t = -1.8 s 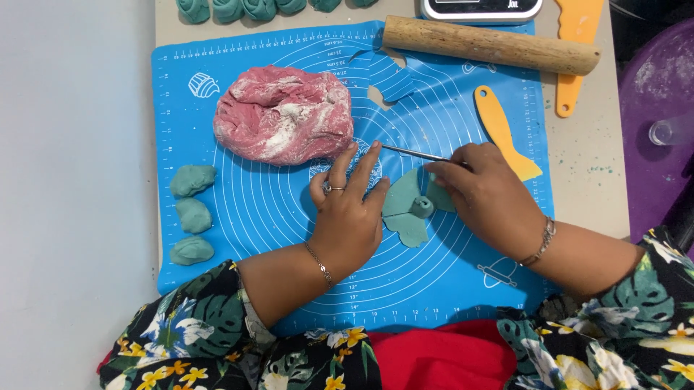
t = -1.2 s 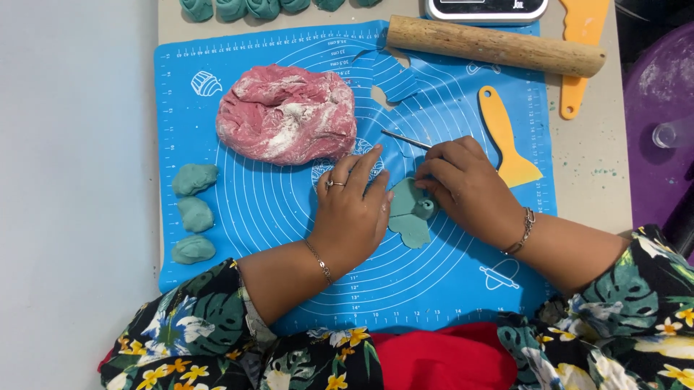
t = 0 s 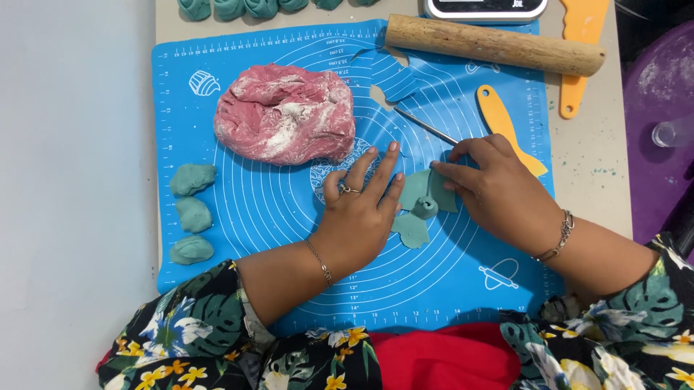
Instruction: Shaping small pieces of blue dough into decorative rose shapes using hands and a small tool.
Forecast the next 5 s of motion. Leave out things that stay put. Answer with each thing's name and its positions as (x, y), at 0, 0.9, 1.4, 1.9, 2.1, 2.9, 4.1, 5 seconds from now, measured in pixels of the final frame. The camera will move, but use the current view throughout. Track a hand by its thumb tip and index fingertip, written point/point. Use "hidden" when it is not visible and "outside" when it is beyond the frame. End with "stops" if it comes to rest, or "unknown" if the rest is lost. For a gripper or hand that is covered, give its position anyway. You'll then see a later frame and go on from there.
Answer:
thin metal rod: (437, 133) (439, 134) (437, 128) (454, 144) (428, 187) (440, 183) (432, 177) (436, 177)
small yellow spatula: (505, 129) (507, 131) (497, 109) (521, 114) (530, 123) stops
left hand: (396, 202)/(401, 181) (398, 202)/(394, 187) (398, 205)/(396, 189) (392, 212)/(409, 178) (406, 240)/(408, 199) (422, 276)/(408, 225) (424, 271)/(397, 207) (428, 274)/(400, 212)
right hand: (454, 180)/(440, 169) (464, 180)/(456, 161) (475, 138)/(477, 135) (486, 138)/(471, 135) (445, 185)/(435, 177) (462, 214)/(435, 190) (460, 207)/(423, 179) (469, 213)/(432, 178)

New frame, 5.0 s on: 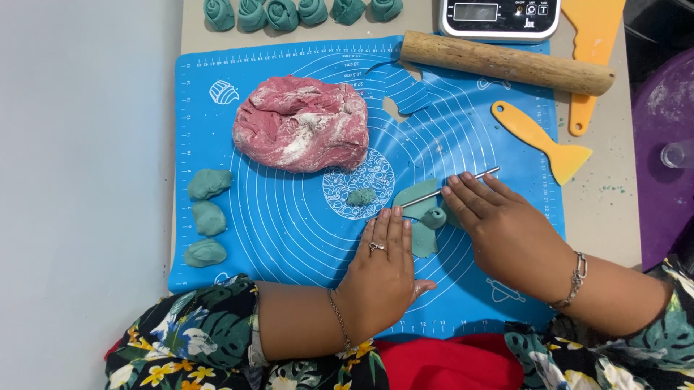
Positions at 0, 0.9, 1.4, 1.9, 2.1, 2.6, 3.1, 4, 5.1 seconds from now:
thin metal rod: (447, 190) (441, 184) (445, 188) (442, 184) (440, 178) (437, 175) (443, 184) (447, 201) (443, 192)
left hand: (437, 285)/(411, 223) (441, 283)/(402, 211) (438, 283)/(407, 218) (435, 281)/(407, 216) (435, 274)/(401, 204) (435, 267)/(396, 196) (436, 273)/(401, 211) (435, 277)/(416, 227) (440, 286)/(403, 217)
right hand: (479, 226)/(443, 191) (476, 216)/(436, 181) (477, 220)/(440, 189) (481, 218)/(448, 182) (473, 209)/(443, 173) (470, 203)/(439, 167) (486, 216)/(448, 182) (492, 225)/(452, 197) (468, 217)/(442, 185)

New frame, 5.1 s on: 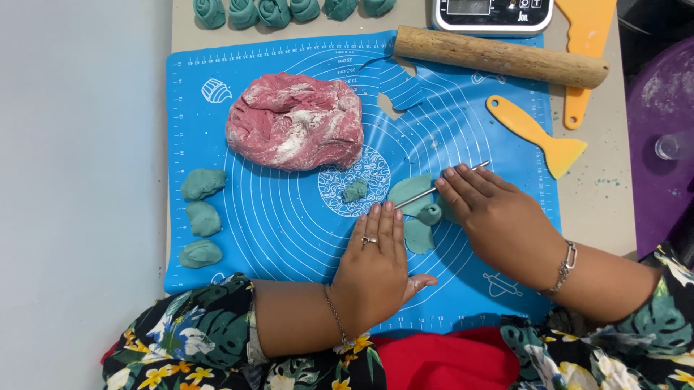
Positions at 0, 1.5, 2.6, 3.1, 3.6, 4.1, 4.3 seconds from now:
thin metal rod: (439, 187) (431, 174) (434, 157) (459, 215) (485, 223) (469, 204) (469, 197)
left hand: (437, 282)/(399, 213) (427, 261)/(389, 201) (427, 241)/(407, 188) (423, 249)/(433, 225) (428, 242)/(429, 213) (422, 236)/(415, 185) (415, 228)/(413, 180)
right hand: (464, 213)/(438, 181) (469, 190)/(429, 163) (498, 142)/(487, 149) (476, 169)/(458, 181) (464, 180)/(463, 149) (465, 180)/(481, 180) (464, 173)/(473, 174)

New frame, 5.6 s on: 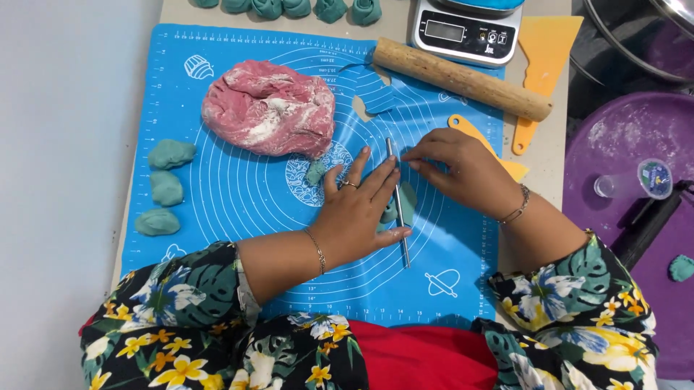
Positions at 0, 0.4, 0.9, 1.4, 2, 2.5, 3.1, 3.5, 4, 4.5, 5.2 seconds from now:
thin metal rod: (398, 203) (405, 202) (401, 204) (400, 204) (400, 204) (398, 204) (401, 205) (411, 205) stops
left hand: (410, 230)/(396, 173) (419, 229)/(405, 172) (412, 231)/(397, 172) (409, 232)/(398, 173) (407, 231)/(402, 177) (415, 232)/(397, 170) (413, 234)/(401, 170) (428, 237)/(414, 172) (422, 240)/(405, 172) (432, 236)/(412, 165) (419, 237)/(414, 176)

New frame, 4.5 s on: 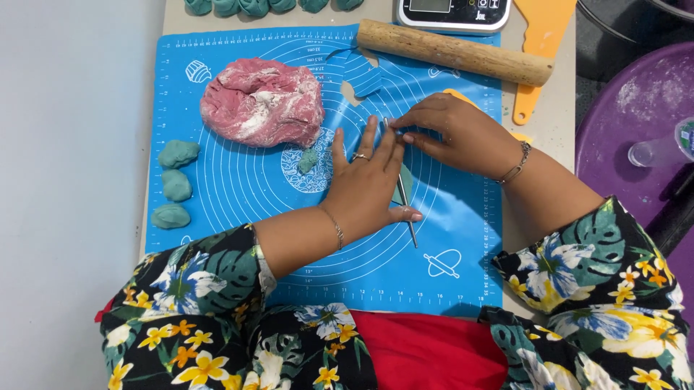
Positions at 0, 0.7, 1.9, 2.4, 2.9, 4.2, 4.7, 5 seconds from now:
thin metal rod: (401, 184) (399, 185) (402, 187) (407, 184) (410, 185) (397, 185) (398, 188) (367, 183)
left hand: (423, 214)/(400, 143) (409, 216)/(403, 155) (409, 219)/(404, 154) (418, 219)/(415, 152) (424, 220)/(421, 150) (415, 213)/(408, 149) (369, 153)/(384, 149) (334, 147)/(338, 155)
right hand: (406, 139)/(395, 127) (406, 137)/(401, 127) (407, 133)/(403, 124) (412, 125)/(404, 115) (422, 105)/(414, 94) (421, 109)/(412, 96) (419, 110)/(411, 103) (399, 165)/(407, 162)

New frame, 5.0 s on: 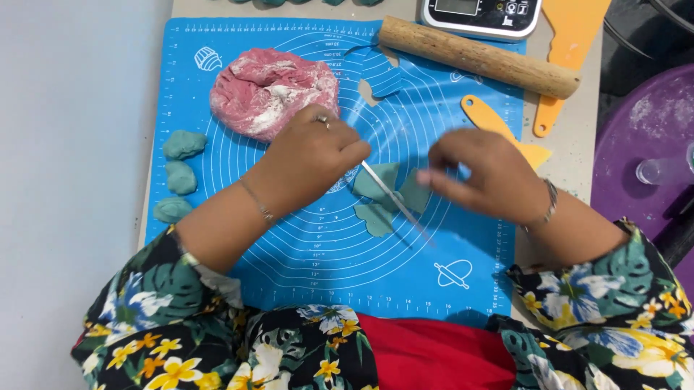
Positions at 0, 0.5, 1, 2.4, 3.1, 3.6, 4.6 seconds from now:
thin metal rod: (382, 186) (371, 207) (375, 205) (375, 210) (370, 216) (364, 222) (372, 203)
left hand: (351, 146)/(355, 155) (342, 177)/(346, 188) (347, 217)/(369, 194) (366, 256)/(371, 198) (363, 254)/(362, 209) (355, 264)/(353, 223) (365, 251)/(368, 196)
right hand: (420, 171)/(427, 168) (402, 248)/(403, 235) (414, 229)/(409, 219) (416, 233)/(416, 232) (407, 240)/(414, 242) (404, 248)/(406, 249) (421, 229)/(408, 221)

